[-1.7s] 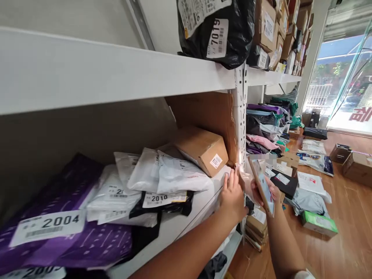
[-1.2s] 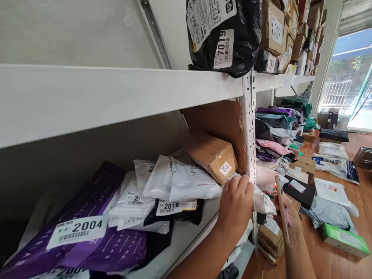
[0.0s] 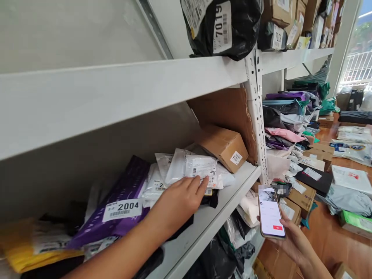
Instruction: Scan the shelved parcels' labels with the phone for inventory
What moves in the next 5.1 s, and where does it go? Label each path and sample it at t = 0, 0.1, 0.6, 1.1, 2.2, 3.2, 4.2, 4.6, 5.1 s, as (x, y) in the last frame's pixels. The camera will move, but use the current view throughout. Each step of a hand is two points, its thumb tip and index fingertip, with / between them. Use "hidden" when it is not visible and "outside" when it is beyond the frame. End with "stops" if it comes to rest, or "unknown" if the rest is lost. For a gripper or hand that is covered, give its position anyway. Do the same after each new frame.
smartphone: (271, 212) (269, 210) (266, 209) (272, 213) (227, 215) (227, 197) (207, 247) (206, 253) (210, 248)
small white plastic parcel with shipping label: (201, 171) (199, 170) (196, 165) (198, 174) (183, 179) (200, 191) (186, 183) (189, 183) (191, 182)
left hand: (185, 188)/(205, 180) (187, 187)/(204, 179) (195, 163)/(184, 174) (184, 169)/(193, 177) (167, 178)/(180, 177) (207, 212)/(201, 199) (202, 218)/(194, 219) unknown
right hand: (277, 218)/(272, 200) (279, 219)/(270, 200) (271, 235)/(272, 190) (274, 226)/(279, 199) (230, 232)/(227, 187) (229, 210)/(230, 177) (216, 272)/(209, 202) (218, 276)/(206, 208) outside/(213, 201)

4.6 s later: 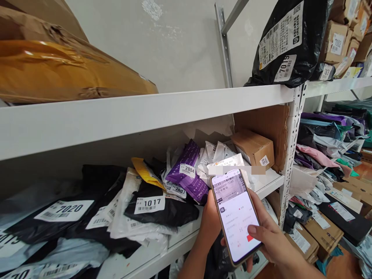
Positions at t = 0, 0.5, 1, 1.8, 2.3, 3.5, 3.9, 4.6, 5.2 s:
smartphone: (237, 215) (238, 216) (242, 214) (312, 215) (303, 234) outside outside outside outside
small white plastic parcel with shipping label: (228, 167) (229, 167) (231, 168) (244, 162) stops
right hand: (247, 227)/(237, 188) (247, 251)/(242, 187) (247, 244)/(243, 189) (322, 241)/(319, 201) (310, 257)/(308, 222) outside outside outside unknown

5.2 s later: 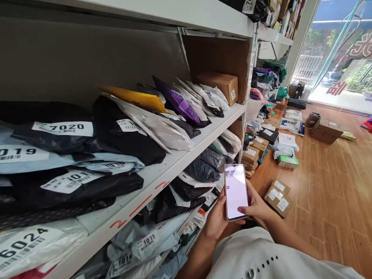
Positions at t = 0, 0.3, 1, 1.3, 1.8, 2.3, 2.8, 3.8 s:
smartphone: (236, 191) (246, 192) (246, 170) (232, 166) (226, 166) (227, 167) (230, 172) (242, 181)
left hand: (226, 196)/(229, 181) (224, 183)/(224, 176) (209, 177)/(200, 170) (200, 186)/(190, 187) (202, 184)/(189, 187) (186, 192)/(165, 203) (181, 191)/(167, 195) (185, 180)/(181, 185)
right hand: (237, 211)/(236, 180) (253, 188)/(247, 188) (254, 170)/(245, 167) (240, 163)/(229, 162) (234, 163)/(223, 163) (234, 164)/(223, 164) (237, 169)/(227, 168) (252, 183)/(240, 175)

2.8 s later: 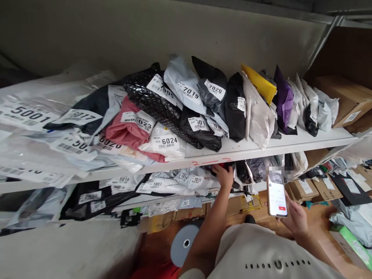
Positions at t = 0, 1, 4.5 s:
smartphone: (277, 193) (283, 216) (210, 210)
left hand: (229, 166)/(221, 161) (236, 161)/(231, 161) (206, 172)/(205, 168)
right hand: (288, 201)/(275, 185) (295, 234)/(283, 206) (208, 225)/(207, 208)

